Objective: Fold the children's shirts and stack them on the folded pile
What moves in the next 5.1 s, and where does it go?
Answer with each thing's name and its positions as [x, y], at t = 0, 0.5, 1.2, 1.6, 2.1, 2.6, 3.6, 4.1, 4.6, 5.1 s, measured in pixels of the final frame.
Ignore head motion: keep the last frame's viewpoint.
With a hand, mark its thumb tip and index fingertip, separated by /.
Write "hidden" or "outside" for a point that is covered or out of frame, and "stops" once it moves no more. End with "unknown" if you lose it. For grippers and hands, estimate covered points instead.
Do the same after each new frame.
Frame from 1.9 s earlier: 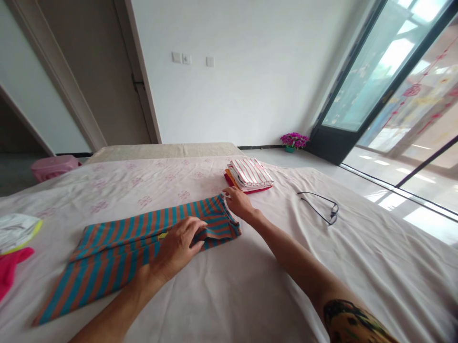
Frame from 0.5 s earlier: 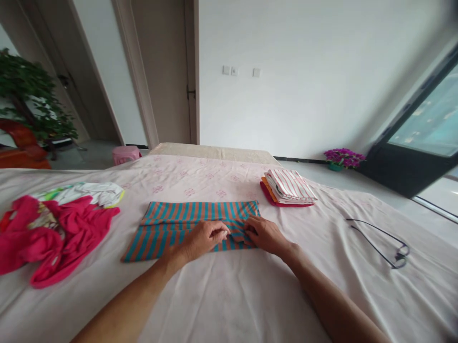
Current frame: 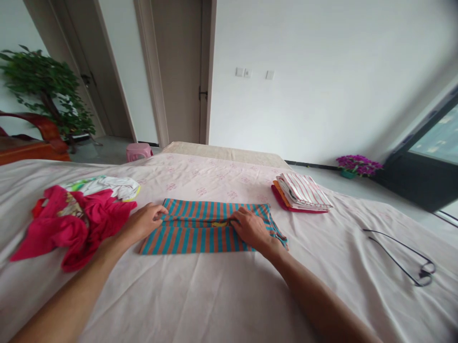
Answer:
teal and orange striped shirt: [211, 228] [211, 227] [216, 229] [212, 228] [213, 230] [212, 230] [210, 227] [213, 228] [233, 229] [237, 228]
left hand: [159, 219]/[166, 214] [155, 219]/[163, 219] [196, 217]/[196, 205] [206, 215]/[204, 203] unknown
right hand: [235, 221]/[232, 221] [233, 220]/[231, 221] [237, 226]/[227, 225] [231, 214]/[230, 204] [255, 215]/[260, 205] [245, 224]/[244, 210] [251, 222]/[253, 209] stops

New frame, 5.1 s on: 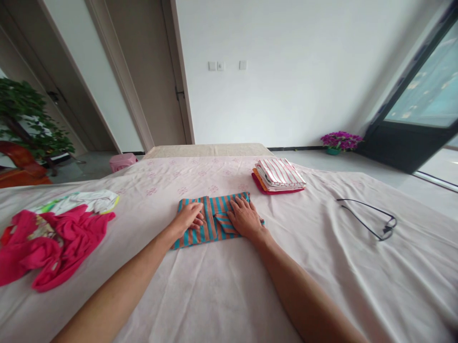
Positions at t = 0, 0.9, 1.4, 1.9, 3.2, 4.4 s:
teal and orange striped shirt: [216, 219] [212, 220] [214, 219] [182, 226] [205, 215] [210, 222]
right hand: [229, 211]/[230, 201] [234, 206]/[234, 199] [250, 204]/[246, 200] [224, 212]/[218, 203] [220, 198]/[218, 189] [216, 204]/[216, 201]

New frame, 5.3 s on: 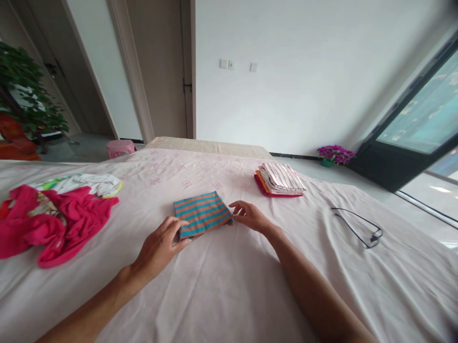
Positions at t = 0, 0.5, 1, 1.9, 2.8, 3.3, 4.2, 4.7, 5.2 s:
teal and orange striped shirt: [202, 213] [201, 210] [197, 212] [199, 211] [190, 213] [186, 215] [183, 216] [181, 212] [183, 216]
left hand: [185, 238]/[188, 226] [216, 227]/[216, 217] [219, 221]/[224, 218] [198, 249]/[208, 228] [154, 207]/[165, 206] [186, 245]/[189, 239] [184, 246]/[189, 247] [191, 238]/[191, 243] [183, 251]/[192, 248]
right hand: [236, 219]/[230, 209] [231, 222]/[227, 209] [230, 221]/[228, 209] [222, 232]/[218, 211] [207, 241]/[197, 235] [221, 226]/[217, 226] [212, 216]/[211, 217] [199, 211]/[193, 199] [199, 213]/[204, 199]

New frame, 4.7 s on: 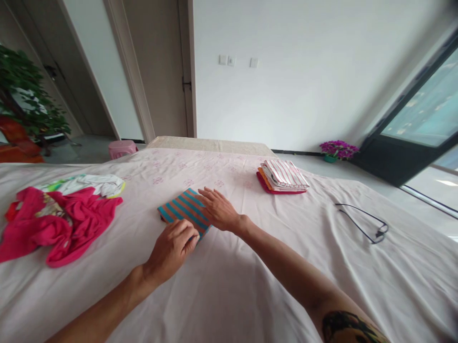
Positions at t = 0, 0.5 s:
left hand: [196, 237]/[195, 242] [188, 250]/[197, 247]
right hand: [202, 210]/[196, 198] [202, 212]/[207, 197]

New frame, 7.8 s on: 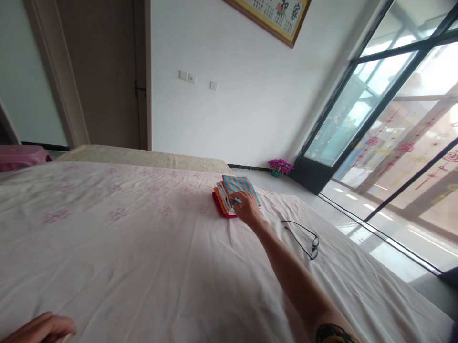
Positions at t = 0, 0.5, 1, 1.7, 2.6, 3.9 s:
bright pink printed shirt: hidden hidden outside hidden [36, 308] [95, 317]
right hand: [238, 201]/[231, 196] [225, 186]/[231, 180] [226, 185]/[228, 179] [188, 241]/[185, 229] [184, 248]/[181, 250] [220, 237]/[214, 239]

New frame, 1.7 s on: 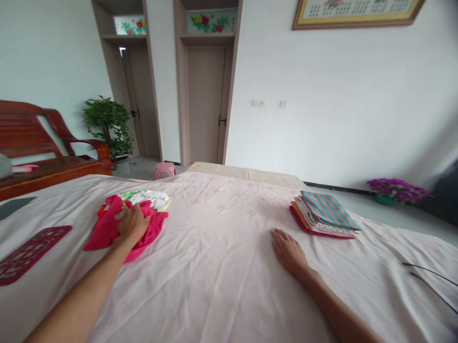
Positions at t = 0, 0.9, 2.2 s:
bright pink printed shirt: [125, 227] [201, 246] [247, 252]
left hand: [148, 213]/[138, 210] [188, 224]/[186, 217] [200, 226]/[199, 228]
right hand: [275, 241]/[270, 232] [275, 243]/[271, 245] [310, 246]/[302, 245]

